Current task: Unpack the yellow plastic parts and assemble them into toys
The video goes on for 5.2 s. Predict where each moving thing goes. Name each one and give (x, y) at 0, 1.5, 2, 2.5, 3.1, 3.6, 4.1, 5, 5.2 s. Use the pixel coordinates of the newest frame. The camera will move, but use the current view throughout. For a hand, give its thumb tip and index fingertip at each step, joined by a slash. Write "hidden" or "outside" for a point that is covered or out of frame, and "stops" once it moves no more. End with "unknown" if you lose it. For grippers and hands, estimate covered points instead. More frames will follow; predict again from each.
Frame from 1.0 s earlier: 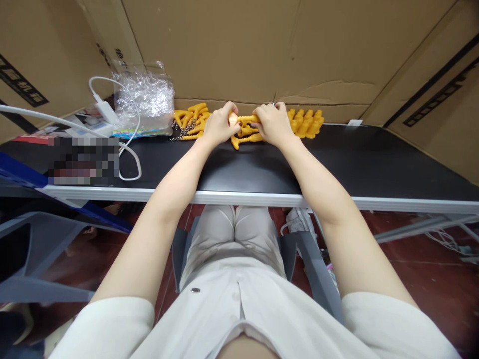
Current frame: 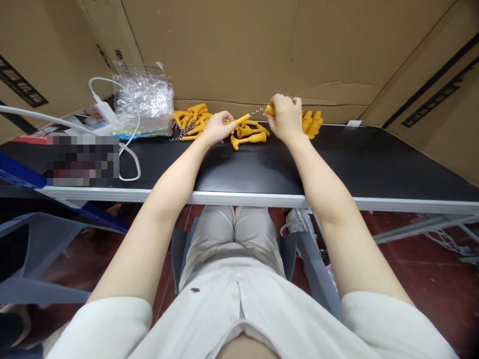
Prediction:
yellow T-handle corkscrew: (238, 121) (185, 106) (184, 113) hidden hidden hidden hidden hidden hidden
yellow corkscrew sleeve: (272, 110) (325, 127) stops
yellow T-handle corkscrew: (238, 142) (238, 142) (238, 142) (235, 142) (233, 124) (232, 126) (235, 126) (188, 107) (186, 109)
yellow corkscrew sleeve: (258, 138) (258, 138) (258, 138) (256, 140) (254, 126) (252, 127) (255, 122) (291, 133) (291, 132)
left hand: (233, 127)/(233, 125) (190, 112)/(186, 103) (205, 130)/(200, 118) (203, 124)/(200, 114) (232, 129)/(233, 119) (230, 131)/(231, 122) (232, 133)/(232, 129) (209, 124)/(201, 103) (206, 124)/(197, 108)
right hand: (266, 111)/(266, 105) (327, 130)/(334, 121) (277, 114)/(276, 117) (255, 147)/(255, 139) (249, 130)/(248, 126) (249, 130)/(246, 125) (263, 111)/(252, 113) (292, 131)/(299, 126) (286, 124)/(293, 124)

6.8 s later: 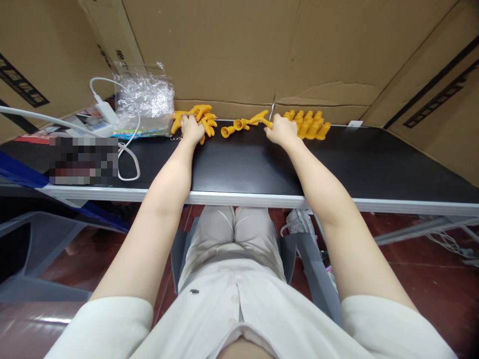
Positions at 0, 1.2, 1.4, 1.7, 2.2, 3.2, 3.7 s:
yellow T-handle corkscrew: (259, 118) (257, 119) (257, 118) (255, 117) (244, 112) (234, 122) (239, 129)
yellow corkscrew sleeve: (269, 125) (268, 126) (268, 125) (267, 124) (260, 121) (251, 121) (250, 121)
left hand: (204, 126)/(199, 116) (195, 130)/(195, 116) (193, 130)/(193, 117) (195, 130)/(194, 116) (234, 128)/(240, 104) (233, 130)/(236, 118) (241, 138)/(236, 135)
right hand: (265, 130)/(271, 122) (264, 130)/(271, 124) (264, 130)/(270, 124) (262, 129)/(268, 123) (254, 124)/(256, 120) (251, 125)/(247, 119) (254, 113)/(242, 119)

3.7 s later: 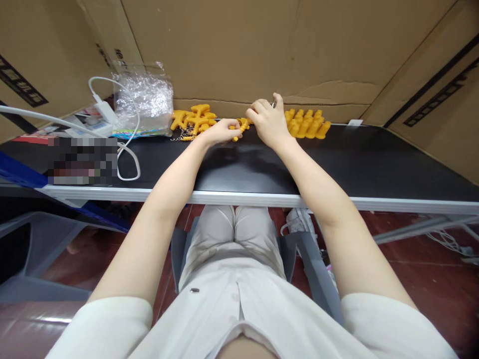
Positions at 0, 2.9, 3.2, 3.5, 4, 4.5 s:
yellow corkscrew sleeve: (250, 120) (303, 133) stops
yellow T-handle corkscrew: hidden hidden (248, 116) (241, 123) (248, 117) (226, 110)
yellow corkscrew sleeve: hidden (239, 124) (240, 129) (250, 129) (260, 122) (246, 117)
left hand: (241, 137)/(236, 134) (206, 122)/(204, 114) (202, 121)/(202, 113) (197, 120)/(198, 114) (212, 120)/(212, 107) (227, 123)/(235, 107)
right hand: (254, 112)/(242, 119) (240, 138)/(239, 117) (238, 139)/(233, 125) (247, 131)/(246, 126) (255, 123)/(258, 118) (246, 122)/(242, 112)

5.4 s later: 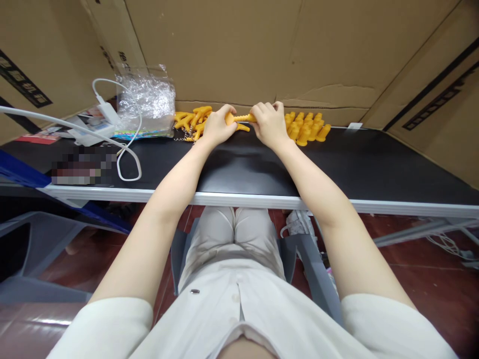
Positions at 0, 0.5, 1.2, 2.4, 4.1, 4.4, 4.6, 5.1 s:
yellow T-handle corkscrew: (233, 119) (232, 122) (238, 129) (233, 119) (185, 116) (183, 116) hidden hidden
yellow corkscrew sleeve: (252, 118) (251, 121) (254, 119) (276, 113) (316, 138) stops
yellow corkscrew sleeve: (227, 132) (227, 132) (227, 132) (227, 132) (227, 132) (227, 132) (227, 132) (239, 138)
left hand: (232, 125)/(236, 116) (231, 128)/(234, 121) (242, 135)/(239, 136) (236, 129)/(234, 128) (195, 119)/(189, 115) (193, 119)/(186, 111) (201, 119)/(199, 107) (227, 132)/(236, 129)
right hand: (249, 120)/(248, 115) (249, 125)/(247, 120) (260, 115)/(249, 114) (272, 110)/(271, 106) (315, 125)/(320, 135) unknown

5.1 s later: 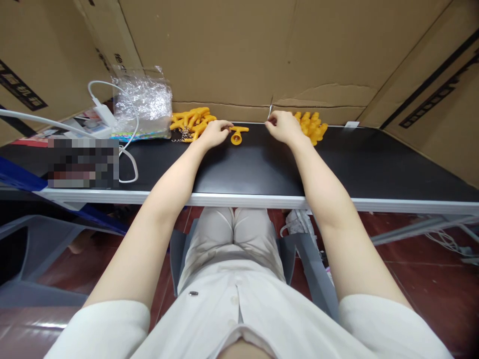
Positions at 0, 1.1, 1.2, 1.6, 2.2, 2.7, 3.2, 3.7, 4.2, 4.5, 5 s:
yellow T-handle corkscrew: (239, 130) (243, 133) (244, 133) (241, 116) (229, 113) (230, 116) (230, 117) (232, 118) (233, 120) (227, 117) (186, 104)
yellow corkscrew sleeve: (237, 139) (254, 137) (255, 137) (258, 121) (251, 119) (250, 117) (251, 118) (254, 118) (257, 117) (268, 113) (307, 104)
left hand: (225, 132)/(233, 129) (210, 119)/(205, 118) (211, 119)/(206, 116) (230, 126)/(232, 109) (229, 121)/(233, 105) (233, 120)/(233, 106) (233, 120)/(233, 108) (234, 123)/(234, 110) (238, 125)/(236, 114) (226, 123)/(225, 117) (196, 112)/(198, 104)
right hand: (266, 123)/(266, 122) (252, 141)/(254, 139) (252, 142)/(255, 140) (256, 127)/(257, 120) (247, 123)/(246, 118) (250, 122)/(246, 114) (251, 123)/(248, 115) (257, 121)/(251, 113) (258, 118)/(253, 111) (266, 112)/(264, 107) (300, 104)/(304, 101)

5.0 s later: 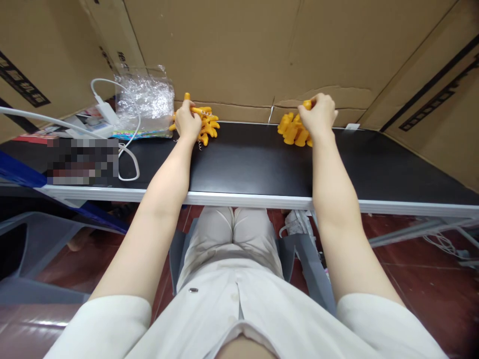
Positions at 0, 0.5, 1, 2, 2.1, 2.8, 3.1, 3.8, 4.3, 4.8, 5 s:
yellow corkscrew sleeve: (290, 135) (290, 135) (290, 135) (290, 135) (290, 135) (289, 135) (281, 136) (273, 134) (264, 129) (261, 127) (259, 126)
yellow T-handle corkscrew: (188, 104) (183, 105) (187, 116) hidden hidden hidden hidden hidden hidden hidden hidden
yellow corkscrew sleeve: (308, 106) (325, 137) (324, 141) (323, 140) (327, 139) stops
yellow T-handle corkscrew: hidden hidden hidden hidden hidden hidden (190, 112) (218, 121) (226, 123) (229, 124) (229, 125)
left hand: (197, 112)/(199, 104) (191, 117)/(191, 107) (192, 123)/(194, 113) (190, 125)/(193, 115) (190, 125)/(193, 112) (193, 123)/(197, 119) (196, 121)/(197, 115) (218, 125)/(218, 118) (224, 128)/(225, 120) (226, 130)/(227, 122) (226, 129)/(229, 121)
right hand: (301, 106)/(305, 103) (327, 133)/(336, 125) (326, 135)/(332, 126) (322, 120)/(323, 119) (317, 117)/(314, 116) (292, 130)/(292, 126) (282, 133)/(284, 130) (269, 137)/(273, 129) (259, 135)/(262, 129) (254, 132)/(258, 126) (254, 132)/(255, 125)

